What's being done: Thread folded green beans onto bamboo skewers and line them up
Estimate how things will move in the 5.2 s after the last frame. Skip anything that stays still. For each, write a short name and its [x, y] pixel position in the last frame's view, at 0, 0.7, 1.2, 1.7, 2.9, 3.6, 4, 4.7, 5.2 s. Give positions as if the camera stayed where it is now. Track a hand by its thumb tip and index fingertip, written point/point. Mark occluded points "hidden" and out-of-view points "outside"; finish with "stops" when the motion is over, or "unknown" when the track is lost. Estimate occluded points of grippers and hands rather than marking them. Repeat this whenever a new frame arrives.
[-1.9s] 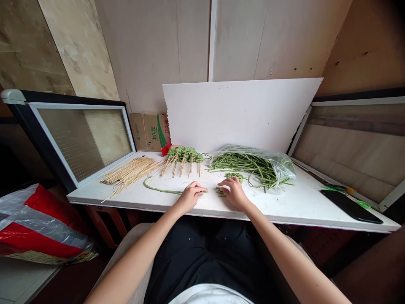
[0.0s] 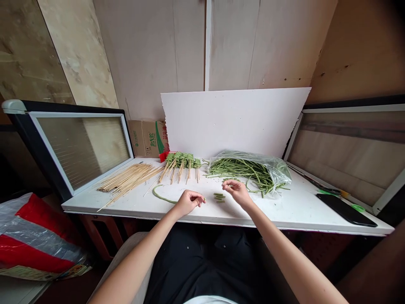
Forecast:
long green bean: [166, 199] [172, 202] [171, 203] [172, 204] [170, 202] [171, 202] [175, 203] stops
left hand: [206, 198]/[205, 205] [206, 200]/[200, 184] [206, 200]/[205, 198] [206, 199]/[206, 197] [204, 200]/[205, 202] [203, 200]/[205, 200] [203, 199]/[203, 188] [205, 198]/[206, 197] [203, 199]/[207, 204]
right hand: [222, 186]/[222, 187] [222, 188]/[217, 188] [209, 196]/[208, 195] [208, 195]/[207, 195] [218, 186]/[216, 187] [223, 186]/[222, 190] [207, 198]/[206, 195] [208, 196]/[206, 196] [207, 199]/[207, 200]

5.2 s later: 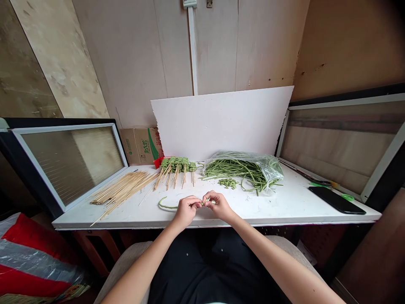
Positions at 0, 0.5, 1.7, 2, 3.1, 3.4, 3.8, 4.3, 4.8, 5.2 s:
long green bean: [172, 208] [166, 208] [170, 206] [171, 206] [174, 207] [173, 208] [177, 208] [176, 209] [178, 208] [193, 206]
left hand: [199, 202]/[202, 207] [195, 195]/[196, 198] [200, 201]/[201, 201] [200, 202]/[201, 204] [203, 203]/[203, 205] [197, 204]/[204, 200] [200, 204]/[202, 192] [201, 204]/[202, 203] [202, 205]/[206, 210] [203, 203]/[205, 208]
right hand: [203, 202]/[203, 204] [219, 185]/[219, 186] [202, 201]/[198, 200] [202, 201]/[200, 202] [222, 188]/[220, 187] [222, 189]/[222, 192] [205, 204]/[204, 197] [208, 199]/[206, 199] [206, 203]/[204, 206] [204, 203]/[205, 202]

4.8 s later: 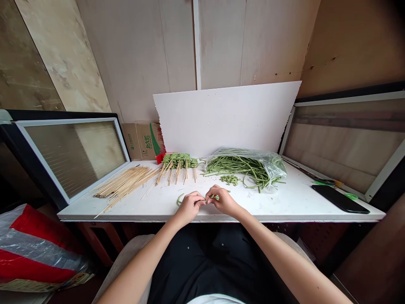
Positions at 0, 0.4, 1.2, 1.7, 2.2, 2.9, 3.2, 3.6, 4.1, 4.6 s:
long green bean: [180, 203] [195, 201] [191, 195] [180, 199] [179, 200] [197, 199] [198, 200] [196, 201] [190, 196] [194, 201]
left hand: [204, 201]/[207, 205] [205, 199]/[207, 204] [211, 204]/[211, 206] [203, 199]/[206, 199] [201, 198]/[204, 193] [202, 198]/[204, 198] [204, 200]/[206, 202] [205, 199]/[205, 206] [201, 194]/[201, 198] [203, 199]/[205, 201]
right hand: [208, 199]/[206, 201] [206, 199]/[207, 198] [227, 186]/[225, 185] [224, 188]/[220, 189] [222, 185]/[219, 187] [205, 198]/[206, 197] [206, 198]/[205, 200] [204, 200]/[205, 200] [217, 184]/[216, 185] [227, 188]/[226, 189]

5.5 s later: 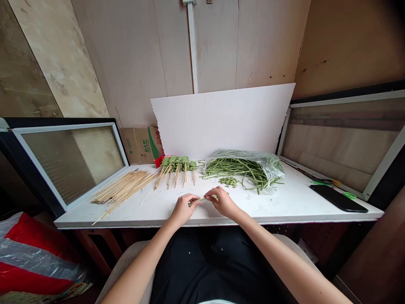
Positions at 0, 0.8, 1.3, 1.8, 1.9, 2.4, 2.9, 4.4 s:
long green bean: [193, 202] [193, 202] [192, 210] [196, 207] [197, 207] [197, 206] [198, 196] [199, 208]
left hand: [201, 202]/[201, 199] [202, 201]/[203, 203] [196, 193]/[195, 195] [195, 191]/[192, 193] [195, 191]/[192, 193] [203, 197]/[200, 188] [203, 196]/[202, 195] [201, 195]/[200, 201]
right hand: [207, 196]/[203, 198] [203, 198]/[203, 201] [212, 184]/[211, 186] [228, 188]/[229, 191] [227, 187]/[228, 190] [202, 199]/[195, 193] [206, 192]/[204, 192] [231, 189]/[233, 193]

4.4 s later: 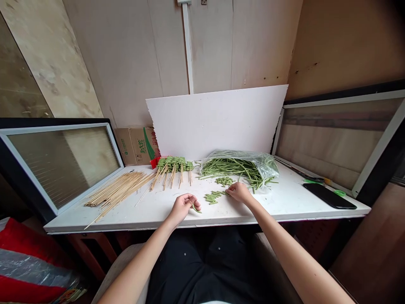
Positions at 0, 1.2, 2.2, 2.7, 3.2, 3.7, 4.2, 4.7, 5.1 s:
long green bean: [195, 209] [194, 203] [198, 198] [198, 200] [199, 206] [194, 210] [190, 205] [194, 205] [195, 205]
left hand: [197, 195]/[196, 202] [191, 191]/[190, 196] [198, 199]/[197, 194] [200, 200]/[201, 207] [203, 206]/[201, 216] [199, 201]/[200, 207] [193, 197]/[196, 200] stops
right hand: [227, 189]/[229, 193] [202, 200]/[201, 193] [200, 198]/[201, 198] [201, 198]/[199, 199] [200, 203]/[200, 205] [216, 182]/[216, 183] [223, 185]/[223, 185] [225, 177]/[226, 179] [219, 178]/[218, 180]

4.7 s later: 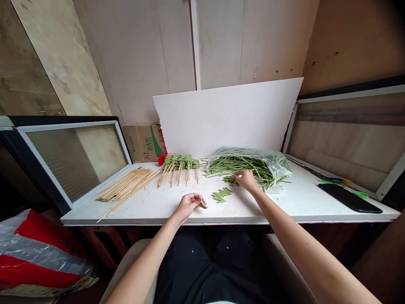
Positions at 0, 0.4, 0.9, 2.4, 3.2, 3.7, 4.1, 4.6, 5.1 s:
long green bean: [202, 203] [203, 203] [203, 201] [208, 195] [208, 182] [221, 174] [210, 182] [232, 166] [236, 166]
bamboo skewer: hidden hidden hidden [133, 189] [155, 166] [204, 187] [207, 192] [211, 184] [209, 180]
left hand: [203, 197]/[202, 200] [204, 198]/[202, 200] [204, 198]/[202, 199] [133, 199]/[133, 201] [147, 178]/[148, 181] [193, 193]/[192, 196] [209, 201]/[207, 201] [199, 193]/[200, 195] [195, 191]/[198, 192]
right hand: [233, 175]/[234, 177] [228, 176]/[226, 179] [204, 203]/[204, 203] [212, 198]/[209, 196] [212, 185]/[212, 188] [222, 174]/[220, 176] [213, 186]/[211, 186] [235, 167]/[230, 168] [237, 167]/[234, 171]

